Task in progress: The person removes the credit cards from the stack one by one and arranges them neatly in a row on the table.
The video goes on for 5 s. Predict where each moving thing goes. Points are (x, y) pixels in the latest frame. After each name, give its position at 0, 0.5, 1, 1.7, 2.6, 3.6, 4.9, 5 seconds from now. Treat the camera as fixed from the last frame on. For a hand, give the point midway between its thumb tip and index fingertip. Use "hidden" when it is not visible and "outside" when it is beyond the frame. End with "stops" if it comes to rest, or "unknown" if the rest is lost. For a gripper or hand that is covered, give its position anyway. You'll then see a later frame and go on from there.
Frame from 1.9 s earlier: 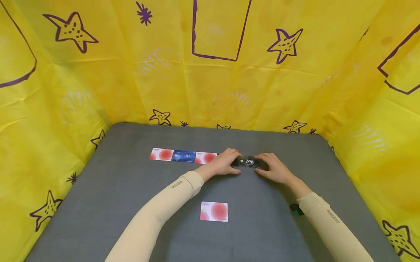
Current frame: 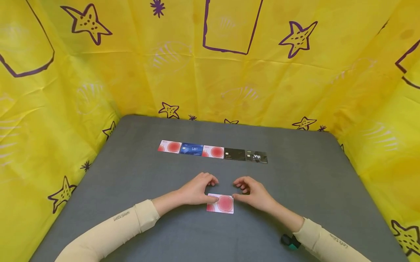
left hand: (215, 194) (211, 202) (209, 205) stops
right hand: (231, 192) (228, 200) (226, 206) stops

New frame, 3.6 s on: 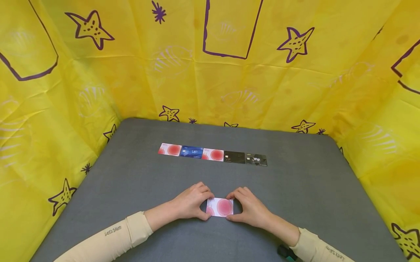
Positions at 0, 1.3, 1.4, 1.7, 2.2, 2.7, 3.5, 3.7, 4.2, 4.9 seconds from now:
pink and white card with red circle: (220, 207) (221, 207) (221, 207) (221, 207) (225, 205) (235, 196) (251, 181) (253, 178) (261, 172) (271, 166)
left hand: (210, 210) (210, 210) (210, 210) (210, 210) (215, 206) (225, 197) (241, 182) (244, 179) (251, 173) (262, 167)
right hand: (225, 212) (225, 211) (225, 211) (225, 211) (230, 209) (240, 201) (256, 185) (258, 182) (265, 175) (276, 169)

